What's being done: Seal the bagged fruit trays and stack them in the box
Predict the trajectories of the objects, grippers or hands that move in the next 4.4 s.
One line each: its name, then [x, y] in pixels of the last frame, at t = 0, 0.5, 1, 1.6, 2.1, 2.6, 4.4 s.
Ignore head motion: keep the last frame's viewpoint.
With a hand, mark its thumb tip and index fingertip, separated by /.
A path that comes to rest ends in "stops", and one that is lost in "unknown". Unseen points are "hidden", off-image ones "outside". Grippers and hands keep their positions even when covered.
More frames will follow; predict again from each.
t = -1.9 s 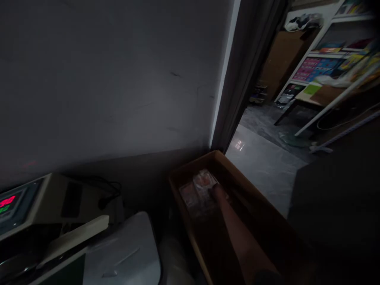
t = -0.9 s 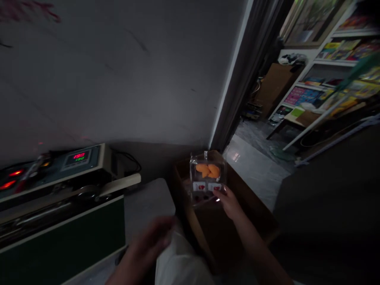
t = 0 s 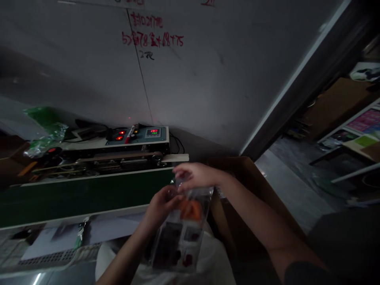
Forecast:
clear bagged fruit tray: [183, 227] [188, 206] [183, 199] [178, 194] [179, 190] [170, 190] hidden
clear bagged fruit tray: [217, 185] [217, 185] [217, 185] [217, 185] [217, 185] [217, 185] [234, 179]
left hand: [186, 199]/[182, 195] [171, 176]/[171, 176] [168, 170]/[168, 173] [165, 166]/[164, 167] [165, 165]/[165, 165] [158, 164]/[158, 166] unknown
right hand: [175, 185]/[173, 177] [194, 178]/[198, 161] [191, 173]/[188, 166] [190, 169]/[187, 163] [190, 165]/[189, 160] [182, 165]/[181, 162] [241, 177]/[239, 179]

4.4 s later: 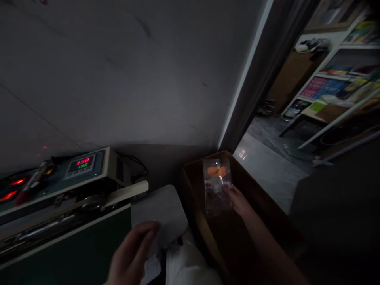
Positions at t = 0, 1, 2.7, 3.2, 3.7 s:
clear bagged fruit tray: [217, 186] [140, 268] [50, 249] hidden hidden
clear bagged fruit tray: [211, 198] [211, 198] hidden [213, 180] [229, 183]
right hand: [223, 187]/[222, 187] [138, 233]/[135, 211] unknown

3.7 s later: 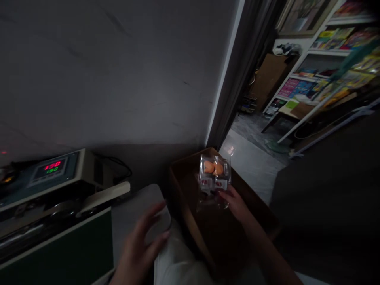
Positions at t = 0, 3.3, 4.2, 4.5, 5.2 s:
clear bagged fruit tray: [214, 179] hidden outside outside outside
left hand: [166, 233]/[160, 208] outside outside outside outside

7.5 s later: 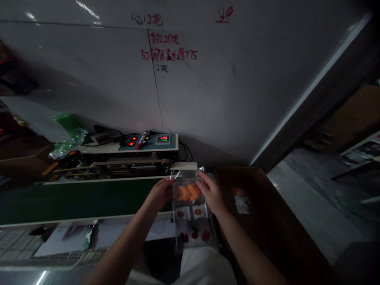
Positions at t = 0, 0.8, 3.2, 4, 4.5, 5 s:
clear bagged fruit tray: [192, 212] [188, 200] hidden [2, 208] hidden hidden
clear plastic bag: [192, 211] [188, 200] hidden [2, 208] hidden hidden
clear bagged fruit tray: [242, 201] [242, 201] [257, 185] [188, 217] [192, 213] [187, 202]
left hand: [175, 181]/[173, 182] [174, 173]/[174, 173] unknown
right hand: [198, 182]/[197, 172] [198, 175]/[199, 168] [261, 199]/[259, 193] [200, 201]/[204, 180] [202, 191]/[201, 177] [199, 180]/[200, 170]

